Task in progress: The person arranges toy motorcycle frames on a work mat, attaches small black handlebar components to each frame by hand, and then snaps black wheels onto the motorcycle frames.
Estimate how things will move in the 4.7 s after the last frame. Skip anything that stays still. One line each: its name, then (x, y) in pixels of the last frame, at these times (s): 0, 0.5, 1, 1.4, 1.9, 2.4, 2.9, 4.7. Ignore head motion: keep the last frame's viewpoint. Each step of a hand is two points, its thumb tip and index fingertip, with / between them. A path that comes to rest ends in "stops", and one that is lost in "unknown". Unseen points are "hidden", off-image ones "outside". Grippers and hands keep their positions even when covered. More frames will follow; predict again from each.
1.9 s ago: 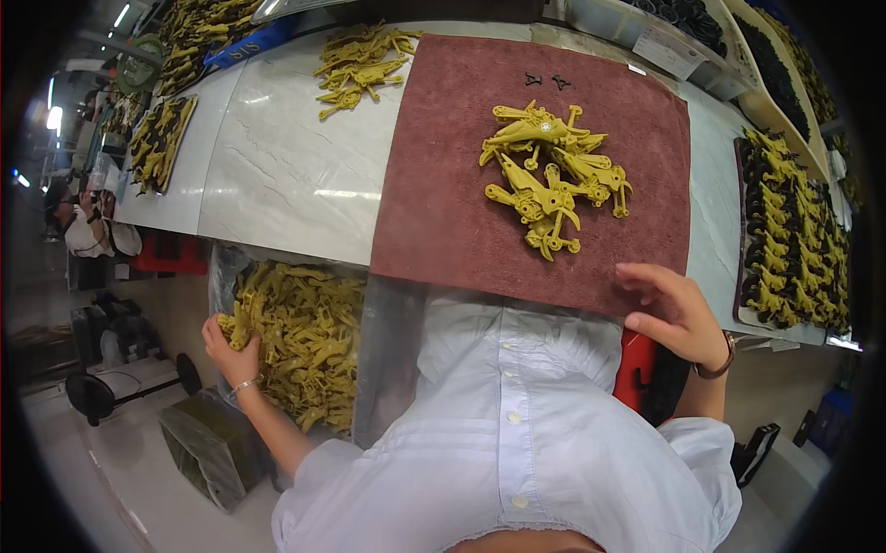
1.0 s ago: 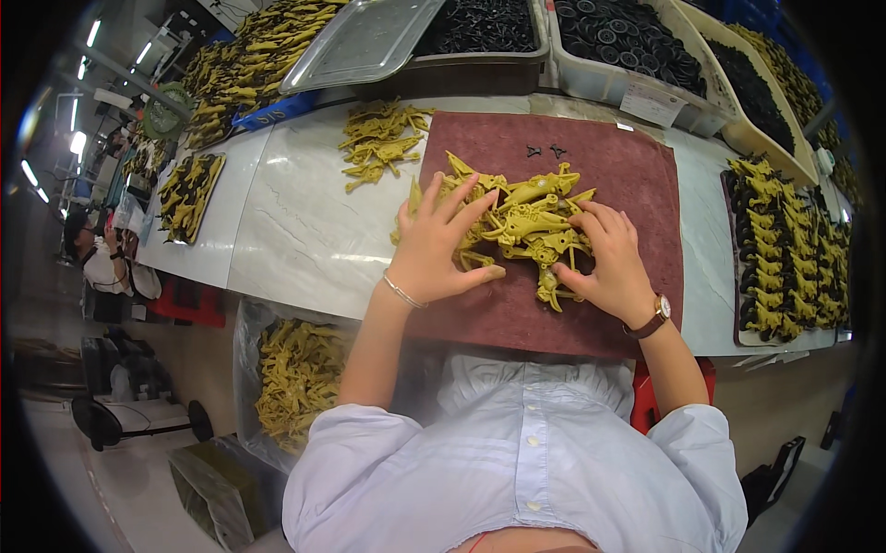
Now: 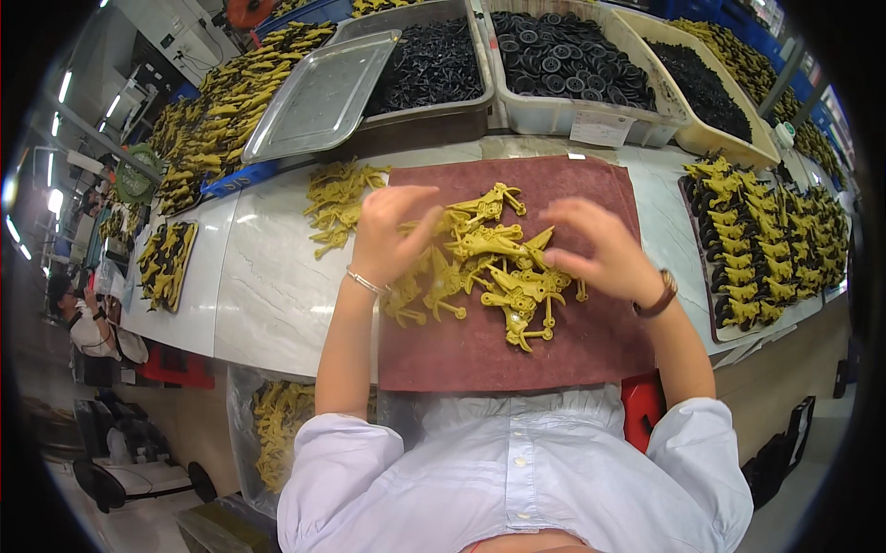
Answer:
handful of black handlebar parts: hidden hidden (414, 95) (431, 76) (386, 155) (390, 169) (396, 174) (396, 174)
left hand: (444, 222)/(439, 197) (472, 269)/(472, 232) (475, 268)/(475, 232) (474, 267)/(472, 231) (471, 267)/(473, 230) (473, 271)/(473, 230) (433, 234)/(426, 225) (419, 222)/(403, 202)
right hand: (551, 263)/(548, 220) (417, 107)/(426, 71) (423, 119)/(431, 89) (434, 91)/(444, 76) (435, 191)/(412, 167) (434, 213)/(396, 174) (428, 80)/(435, 63) (427, 198)/(416, 186)

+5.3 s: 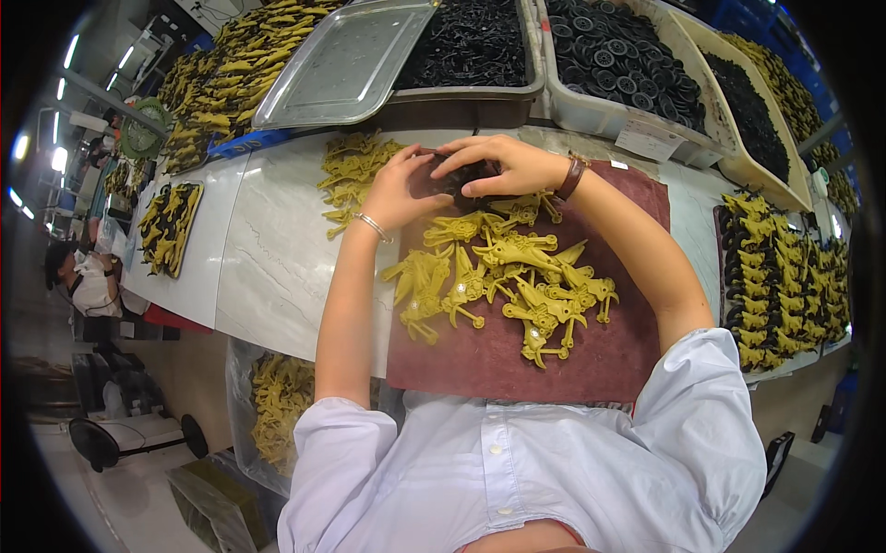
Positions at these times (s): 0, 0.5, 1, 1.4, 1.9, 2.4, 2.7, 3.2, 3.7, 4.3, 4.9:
handful of black handlebar parts: (451, 191) (464, 182) (470, 187) (464, 180) stops
left hand: (443, 207)/(430, 144) (456, 210)/(444, 141) (466, 212)/(486, 177) (477, 149)/(470, 136) (471, 144)/(466, 131) (456, 163)/(464, 158) (495, 194)/(502, 175) (535, 263)/(541, 242) (530, 259)/(536, 236) (530, 255)/(532, 228) (541, 254)/(542, 217)
right hand: (471, 194)/(441, 179) (504, 168)/(493, 145) (530, 228)/(523, 203) (550, 240)/(547, 216) (531, 206)/(523, 191) (545, 189)/(542, 182) (710, 84)/(710, 79) (720, 152)/(721, 117) (719, 151)/(716, 127) (743, 141)/(749, 129) (747, 127)/(752, 122)

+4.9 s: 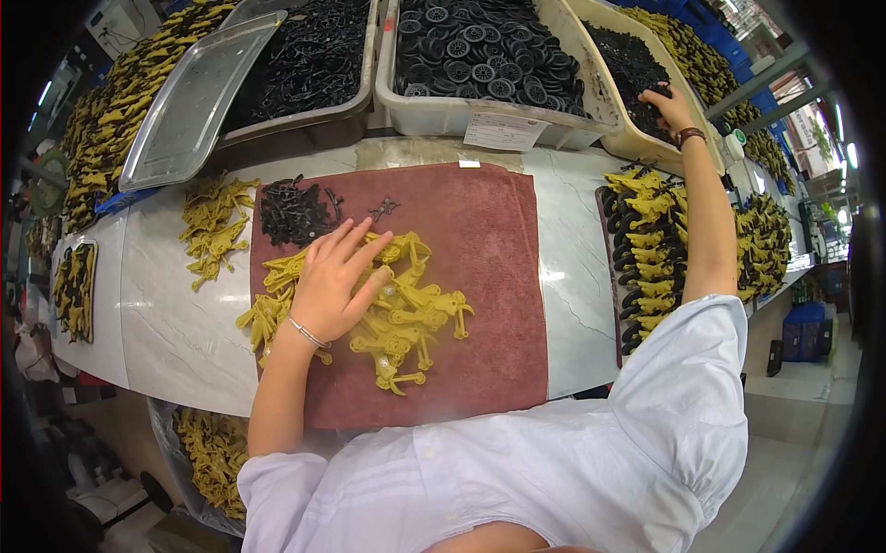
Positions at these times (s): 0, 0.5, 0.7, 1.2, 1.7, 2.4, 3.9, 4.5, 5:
handful of small black components: (655, 105) (420, 169) (386, 197) (379, 200) (380, 197) (389, 206) stops
yellow motorcycle frame half: hidden hidden hidden hidden hidden hidden (475, 346) (489, 367) (497, 173)
yellow motorcycle frame half: hidden hidden hidden hidden hidden hidden (492, 359) (582, 341) (596, 254)
left hand: (384, 277)/(382, 237) (407, 300)/(392, 247) (408, 302)/(394, 252) (407, 301)/(396, 249) (412, 303)/(394, 251) (411, 304)/(390, 249) (463, 375)/(465, 373) (489, 369)/(488, 367) (494, 185)/(496, 170)
right hand: (643, 99)/(650, 93) (421, 195)/(406, 163) (387, 228)/(376, 197) (386, 229)/(363, 181) (383, 225)/(372, 178) (414, 181)/(403, 159) (485, 386)/(487, 375) (597, 335)/(598, 325) (589, 280)/(592, 273)

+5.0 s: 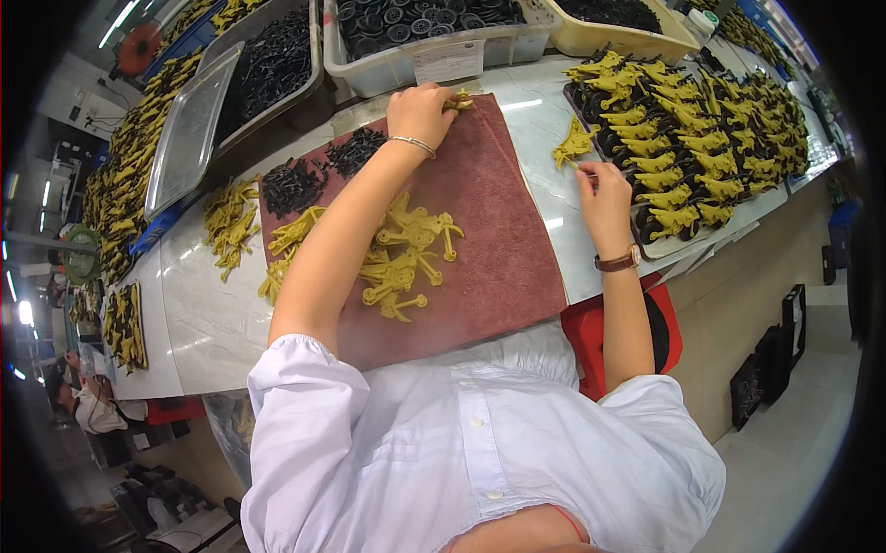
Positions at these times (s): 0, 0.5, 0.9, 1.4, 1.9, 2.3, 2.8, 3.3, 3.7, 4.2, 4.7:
yellow motorcycle frame half: (453, 101) (451, 123) (456, 110) (443, 116) stops
yellow motorcycle frame half: (574, 144) (566, 143) (566, 143) (566, 143) (566, 143) (548, 123) (529, 104) (535, 87) stops
yellow motorcycle frame half: hidden hidden (421, 227) (456, 220) (479, 236) (503, 220) (480, 222) (471, 233) (463, 150) (464, 158) (458, 160)
yellow motorcycle frame half: hidden hidden hidden (467, 227) (493, 247) (566, 152) (536, 120) (545, 130) (557, 139) stops
left hand: (455, 113)/(453, 101) (444, 140)/(442, 111) (451, 131)/(448, 99) (453, 228)/(452, 203) (488, 259)/(486, 251) (500, 231)/(505, 222) (468, 230)/(481, 203) (451, 242)/(473, 218) (454, 168)/(452, 142) (450, 182)/(440, 153) (412, 219)/(414, 195)
right hand: (581, 175)/(582, 168) (557, 193)/(567, 176) (490, 241)/(475, 223) (487, 232)/(477, 221) (515, 247)/(509, 234) (588, 175)/(590, 174) (554, 112)/(559, 117) (559, 158)/(557, 150) (577, 180)/(568, 159) (536, 202)/(533, 181) (468, 239)/(459, 217)

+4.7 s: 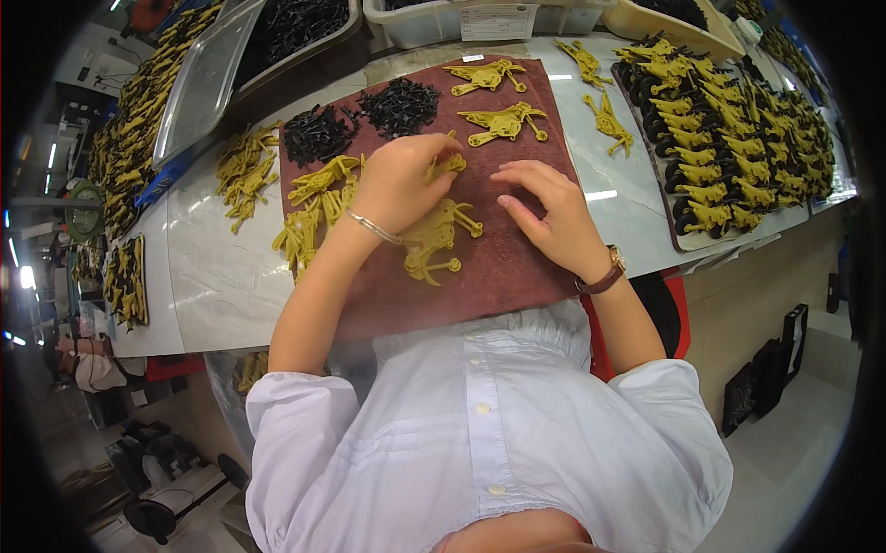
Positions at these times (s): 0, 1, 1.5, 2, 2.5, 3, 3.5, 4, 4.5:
yellow motorcycle frame half: (443, 166) (493, 183) (549, 175) (527, 203) (522, 185) (521, 186) stops
yellow motorcycle frame half: (451, 163) (505, 186) (617, 120) stops
yellow motorcycle frame half: hidden hidden (441, 216) (453, 211) (439, 224) (464, 231) (483, 252) (527, 255) (525, 266)
yellow motorcycle frame half: hidden hidden hidden hidden (446, 216) (473, 228) (491, 251) (597, 94) (592, 91)
left hand: (448, 177)/(453, 152) (499, 245)/(501, 230) (551, 215)/(551, 207) (449, 242)/(469, 209) (416, 246)/(411, 213) (455, 227)/(437, 180) (488, 278)/(489, 272) (532, 272)/(544, 257) (505, 288)/(525, 255)
right hand: (508, 205)/(501, 180) (533, 237)/(523, 221) (639, 139)/(638, 134) (528, 248)/(529, 196) (557, 228)/(548, 217) (518, 257)/(497, 244) (525, 265)/(510, 250) (614, 105)/(620, 99) (537, 215)/(537, 183)

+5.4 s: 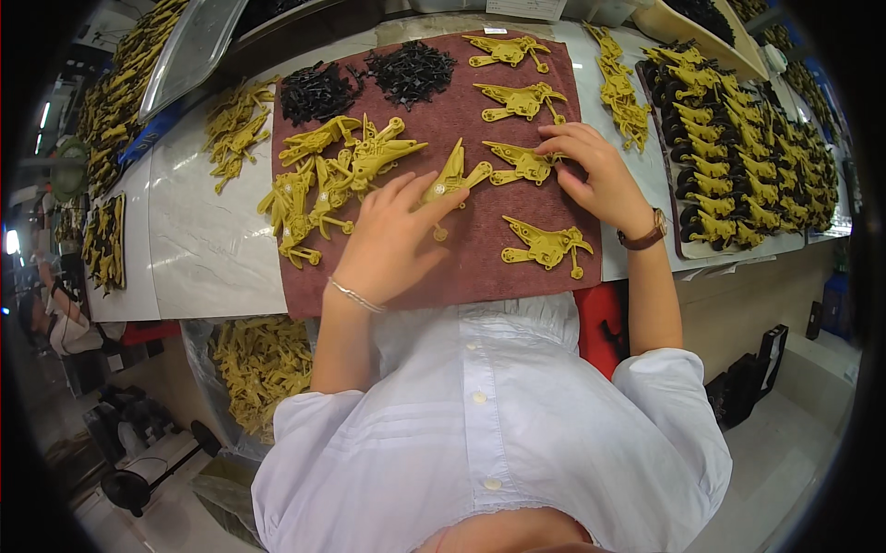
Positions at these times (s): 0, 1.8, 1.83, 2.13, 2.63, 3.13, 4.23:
yellow motorcycle frame half: (448, 187) (416, 249) (417, 249) (451, 245) (440, 249) stops
yellow motorcycle frame half: (454, 182) (633, 177) stops
yellow motorcycle frame half: (381, 152) (381, 152) (381, 152) (381, 152) (389, 154) (419, 217) (438, 178)
yellow motorcycle frame half: hidden hidden hidden hidden (397, 157) (456, 240) (638, 115)
left hand: (439, 236)/(457, 196) (404, 262)/(435, 236) (405, 263)/(436, 238) (451, 260)/(457, 231) (390, 177)/(395, 146) (435, 248)/(400, 191) (443, 184)/(445, 180)
right hand: (562, 173)/(545, 156) (537, 266)/(530, 226) (538, 268)/(530, 227) (542, 273)/(532, 231) (526, 270)/(529, 218) (518, 247)/(490, 213) (660, 120)/(662, 117)

